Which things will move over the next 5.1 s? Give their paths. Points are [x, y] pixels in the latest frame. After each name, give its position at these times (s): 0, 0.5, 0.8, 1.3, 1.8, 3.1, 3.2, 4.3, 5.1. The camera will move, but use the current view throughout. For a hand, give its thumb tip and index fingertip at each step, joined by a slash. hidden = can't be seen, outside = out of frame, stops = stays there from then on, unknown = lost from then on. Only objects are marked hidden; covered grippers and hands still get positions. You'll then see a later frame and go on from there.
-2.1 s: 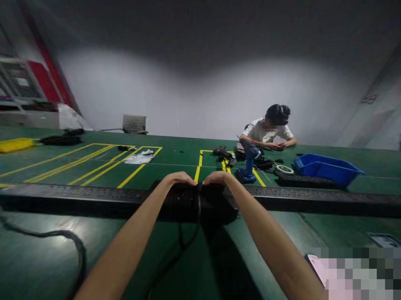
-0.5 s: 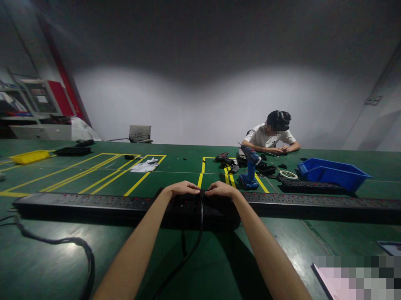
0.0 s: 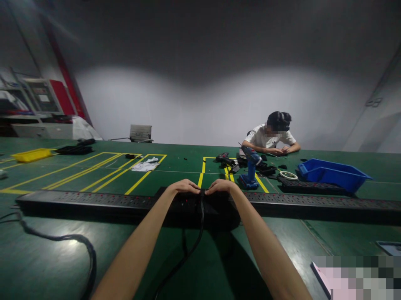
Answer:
right hand: [206, 194]/[208, 193] [207, 193]/[209, 191] [210, 186]/[211, 191] [212, 189]/[212, 191] [212, 189]/[211, 191] [209, 194]/[202, 189] [208, 195]/[202, 187] [204, 198]/[200, 186] [204, 197]/[201, 190]

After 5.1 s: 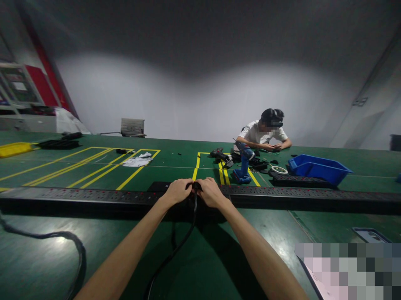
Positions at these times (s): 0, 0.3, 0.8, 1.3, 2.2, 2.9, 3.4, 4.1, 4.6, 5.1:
right hand: [198, 191]/[195, 184] [198, 184]/[194, 183] [196, 187]/[195, 184] [195, 194]/[194, 184] [195, 185]/[196, 184] [198, 193]/[195, 184] [197, 192]/[198, 185] [197, 190]/[197, 186] [205, 178]/[199, 181] [206, 179]/[201, 180]

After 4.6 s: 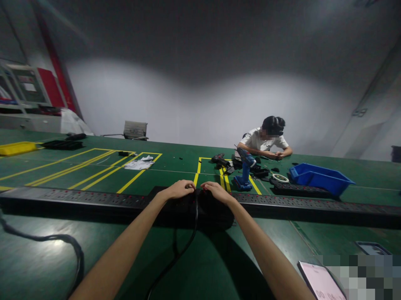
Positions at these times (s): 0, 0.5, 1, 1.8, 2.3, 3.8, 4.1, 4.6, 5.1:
right hand: [206, 185]/[200, 187] [207, 186]/[202, 186] [199, 198]/[198, 190] [197, 188]/[197, 190] [200, 194]/[196, 190] [200, 194]/[196, 189] [199, 200]/[195, 188] [199, 199]/[198, 191] [200, 195]/[196, 190]

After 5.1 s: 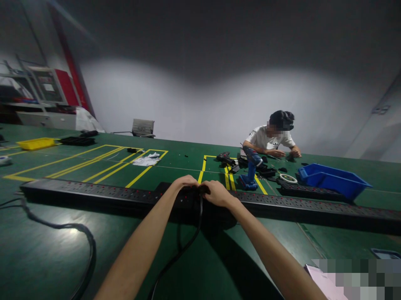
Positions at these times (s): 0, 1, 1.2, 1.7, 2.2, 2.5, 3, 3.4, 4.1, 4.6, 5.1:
black power plug with cord: [202, 190] [203, 192] [200, 192] [201, 192] [204, 189] [202, 190] [204, 190] [202, 190] [204, 190] [203, 189] [214, 179]
right hand: [205, 193]/[202, 187] [204, 197]/[201, 185] [204, 196]/[201, 187] [202, 194]/[202, 189] [206, 191]/[201, 185] [202, 186]/[201, 186] [204, 195]/[200, 184] [203, 194]/[202, 189] [205, 194]/[201, 186] [205, 192]/[202, 186] [212, 179]/[210, 176]

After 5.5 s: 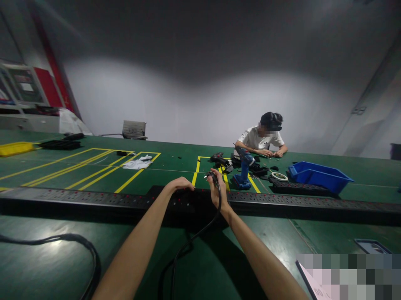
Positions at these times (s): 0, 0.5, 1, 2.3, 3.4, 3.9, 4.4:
black power plug with cord: [212, 177] [209, 177] [210, 182] [234, 215] [235, 232] stops
left hand: [194, 189]/[194, 189] [194, 189]/[195, 189] [197, 186]/[197, 183] [204, 201]/[215, 210] [231, 198]/[230, 202] [232, 198]/[230, 199] unknown
right hand: [210, 177]/[211, 170] [209, 178]/[208, 173] [207, 186]/[205, 178] [236, 221]/[230, 211] [232, 207]/[221, 194] [235, 208]/[227, 197] [223, 216]/[219, 207]

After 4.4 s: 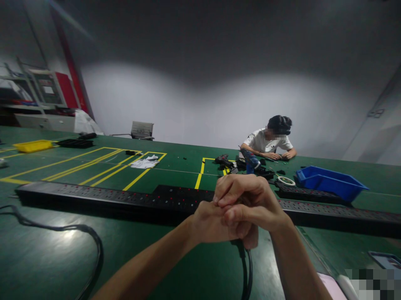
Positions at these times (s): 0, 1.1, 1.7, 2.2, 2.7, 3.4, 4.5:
long black power strip: [290, 212] [290, 212] [283, 209] [280, 209] [276, 208] [275, 208] [279, 211]
right hand: [227, 217]/[224, 208] [251, 179]/[251, 183] [251, 189]/[255, 195] [248, 189]/[251, 194] [245, 189]/[248, 193] stops

